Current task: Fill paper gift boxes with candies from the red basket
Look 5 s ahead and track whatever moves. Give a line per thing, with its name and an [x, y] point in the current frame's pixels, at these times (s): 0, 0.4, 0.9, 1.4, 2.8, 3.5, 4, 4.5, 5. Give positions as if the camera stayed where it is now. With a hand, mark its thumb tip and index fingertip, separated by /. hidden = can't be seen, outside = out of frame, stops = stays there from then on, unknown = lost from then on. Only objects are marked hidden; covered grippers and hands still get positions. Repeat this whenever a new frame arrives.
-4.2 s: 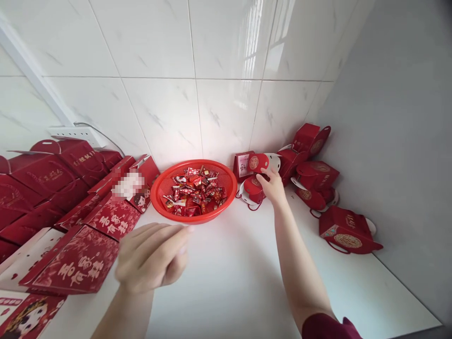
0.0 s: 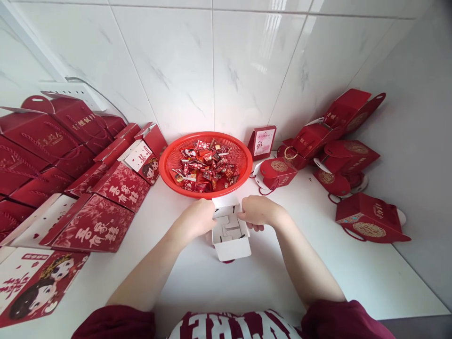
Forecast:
red and white candy packet: hidden hidden hidden hidden [205, 175] [222, 178] hidden hidden hidden
left hand: [211, 220]/[210, 225] [223, 222]/[215, 225] [222, 243]/[217, 241] [219, 234]/[216, 234] [194, 169]/[194, 169] [204, 174]/[203, 173] [172, 172]/[173, 177] [175, 177]/[182, 166] [180, 180]/[188, 176]
right hand: [242, 216]/[252, 225] [245, 205]/[244, 206] [250, 206]/[251, 214] [249, 204]/[249, 213] [237, 188]/[232, 186] [234, 180]/[238, 184] [238, 180]/[232, 182] [240, 179]/[234, 182] [245, 176]/[239, 179]

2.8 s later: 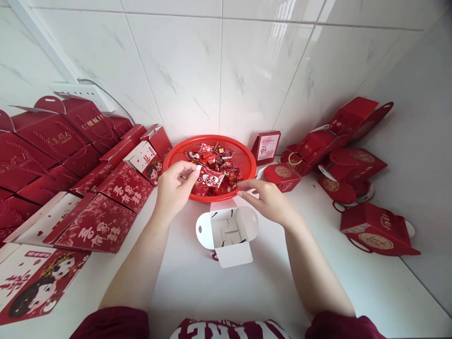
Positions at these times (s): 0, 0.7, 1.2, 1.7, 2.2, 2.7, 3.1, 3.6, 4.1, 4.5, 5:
red and white candy packet: [210, 178] [226, 182] hidden hidden hidden hidden hidden hidden hidden hidden hidden
pink and yellow snack packet: hidden hidden hidden hidden hidden hidden [198, 178] [232, 183] [224, 182] [228, 188] [234, 189]
left hand: [199, 172]/[199, 172] [209, 178]/[208, 177] [177, 174]/[177, 178] [179, 179]/[186, 168] [184, 182]/[192, 178] [194, 177]/[197, 179] [195, 175]/[192, 176] [217, 183]/[219, 184] [226, 194]/[224, 188] [224, 193]/[222, 192] [223, 195]/[221, 198]
right hand: [241, 193]/[236, 190] [239, 184]/[242, 188] [243, 185]/[236, 186] [244, 184]/[239, 186] [250, 181]/[244, 184] [255, 177]/[249, 180] [253, 180]/[246, 184] [248, 173]/[234, 174] [234, 195]/[238, 192] [229, 199]/[222, 191] [228, 195]/[226, 191]

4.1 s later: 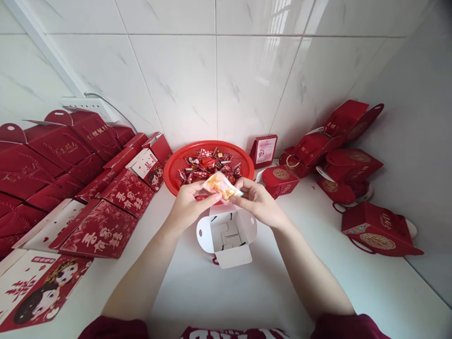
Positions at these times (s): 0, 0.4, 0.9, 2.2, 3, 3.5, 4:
pink and yellow snack packet: [222, 186] [225, 191] [230, 191] [226, 184] [217, 203] [229, 220] [223, 240]
left hand: [223, 197]/[222, 191] [221, 196]/[220, 195] [221, 198]/[219, 201] [221, 192]/[223, 189] [217, 196]/[214, 201] [203, 184]/[201, 184] [218, 216]/[222, 215]
right hand: [231, 197]/[235, 195] [227, 201]/[220, 194] [225, 198]/[224, 194] [233, 191]/[240, 178] [227, 200]/[228, 182] [239, 214]/[236, 214] [234, 230]/[233, 235]

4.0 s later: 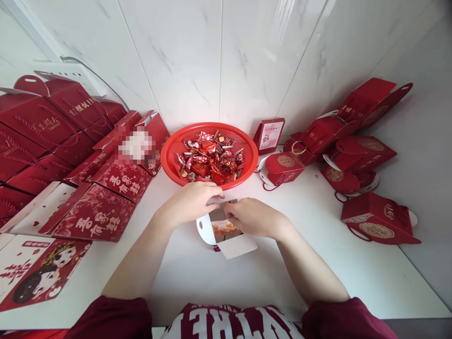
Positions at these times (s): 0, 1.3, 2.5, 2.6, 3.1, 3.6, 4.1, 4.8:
pink and yellow snack packet: [224, 228] [223, 240] stops
left hand: [219, 203]/[223, 202] [224, 207]/[215, 215] [216, 209]/[223, 211] stops
right hand: [235, 217]/[233, 222] [216, 177]/[210, 182] [201, 159]/[202, 155] [202, 160]/[202, 155] [202, 162]/[203, 158] [194, 163]/[194, 162] [191, 165]/[192, 161] [207, 165]/[204, 158]

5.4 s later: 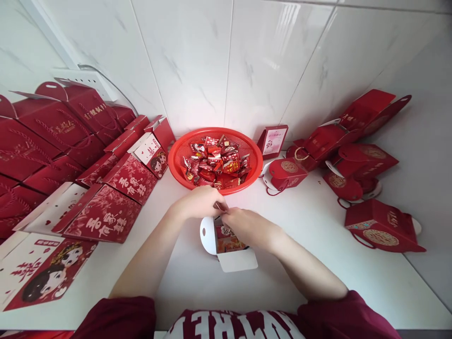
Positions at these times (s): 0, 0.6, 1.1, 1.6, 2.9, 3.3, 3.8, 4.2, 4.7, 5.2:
small orange-red candy packet: hidden hidden hidden hidden [227, 174] [222, 167] [222, 172] [222, 175] [246, 193] [243, 243]
left hand: [221, 212]/[229, 214] [227, 214]/[230, 214] [223, 214]/[228, 215] [222, 215]/[228, 214] [225, 176]/[222, 182] [223, 171]/[222, 174] [222, 174]/[222, 178] [221, 173]/[219, 176] [224, 210]/[222, 212] [208, 211]/[204, 220]
right hand: [239, 225]/[232, 232] [230, 236]/[228, 241] [231, 174]/[226, 182] [221, 174]/[207, 171] [235, 172]/[233, 169] [231, 175]/[234, 175] [229, 176]/[230, 180] [227, 181]/[227, 181] [251, 193]/[247, 193] [243, 211]/[241, 221]

